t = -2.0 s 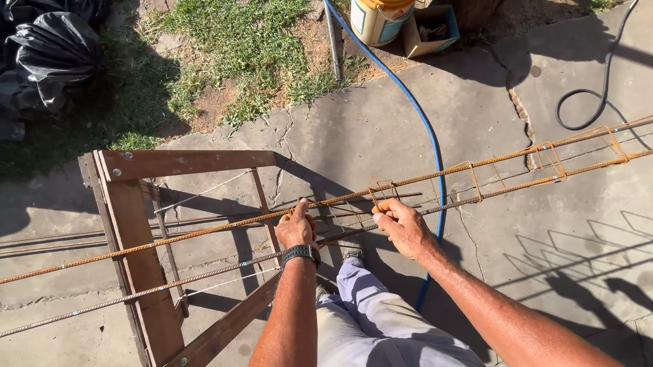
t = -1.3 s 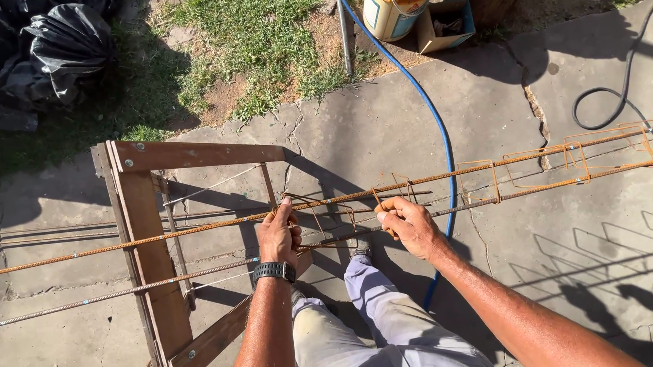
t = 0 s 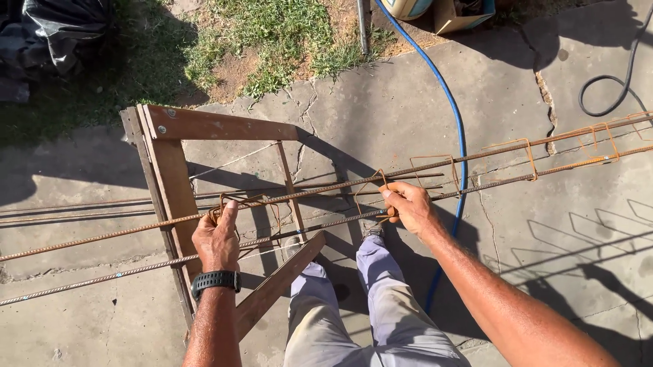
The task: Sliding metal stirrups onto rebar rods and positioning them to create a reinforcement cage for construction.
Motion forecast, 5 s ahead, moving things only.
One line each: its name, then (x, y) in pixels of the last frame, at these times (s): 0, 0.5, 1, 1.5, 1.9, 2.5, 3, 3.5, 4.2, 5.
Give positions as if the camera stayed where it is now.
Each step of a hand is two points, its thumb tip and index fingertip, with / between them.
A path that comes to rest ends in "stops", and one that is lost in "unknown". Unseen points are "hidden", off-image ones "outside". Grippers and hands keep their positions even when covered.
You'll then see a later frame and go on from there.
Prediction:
rusty rectangular metal stirrup: (385, 196) (369, 191) stops
left hand: (234, 201)/(232, 221) (227, 211)/(233, 222) (225, 219)/(230, 225) (217, 214)/(222, 222) (226, 212)/(232, 215) (234, 215)/(236, 211) (229, 222)/(229, 213) (231, 222)/(226, 220) (236, 219)/(235, 215) (224, 220)/(224, 216)
right hand: (384, 192)/(383, 189) (381, 201)/(382, 193) (296, 199)/(296, 190) (290, 189)/(299, 195) (285, 185)/(291, 188) (242, 218)/(244, 215) (241, 222)/(241, 215) (227, 215)/(236, 214) (233, 212)/(237, 206) (237, 199)/(241, 202)

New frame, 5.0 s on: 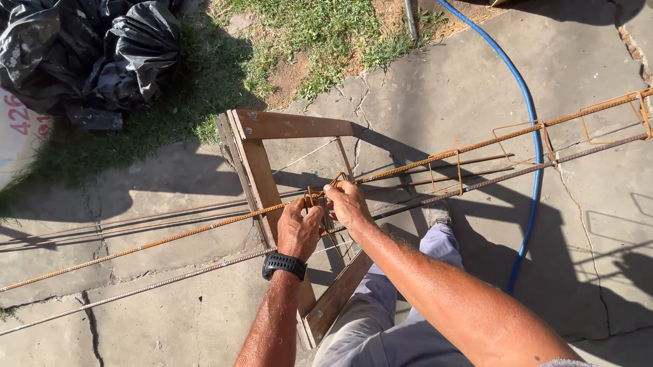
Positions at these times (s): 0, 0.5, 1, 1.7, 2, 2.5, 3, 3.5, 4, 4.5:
bunch of rusty metal stirrups: (313, 209) (304, 214) (316, 217) (296, 216) (292, 217) (291, 219) (290, 222) (283, 223) (255, 239) (246, 247)
rusty rectangular metal stirrup: (339, 196) (336, 199) (336, 191) (343, 203) (359, 203) (371, 188) (380, 195) stops
left hand: (319, 209)/(317, 206) (311, 210)/(312, 217) (320, 215)/(320, 212) (289, 202)/(297, 204) (288, 217)/(294, 223) (290, 217)/(294, 220) (289, 220)/(293, 221) (289, 219)/(297, 218) (244, 225)/(260, 228) (231, 227)/(247, 229)
right hand: (327, 189)/(329, 193) (321, 178)/(329, 184) (315, 178)/(324, 184) (339, 215)/(339, 211) (359, 213)/(358, 213) (375, 173)/(376, 179) (372, 204)/(380, 198) (300, 227)/(309, 218) (304, 237)/(311, 227) (312, 230)/(316, 223)

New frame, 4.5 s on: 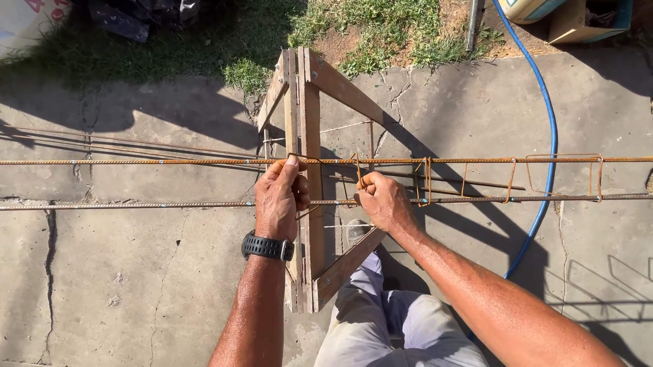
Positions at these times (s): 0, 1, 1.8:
bunch of rusty metal stirrups: (301, 186) (299, 196) (275, 190)
rusty rectangular metal stirrup: (359, 180) (363, 188) (337, 192)
left hand: (293, 160)/(306, 168) (294, 191)/(300, 192) (273, 183)/(280, 193)
right hand: (358, 193)/(360, 188) (372, 207)/(375, 204) (341, 201)/(344, 201)

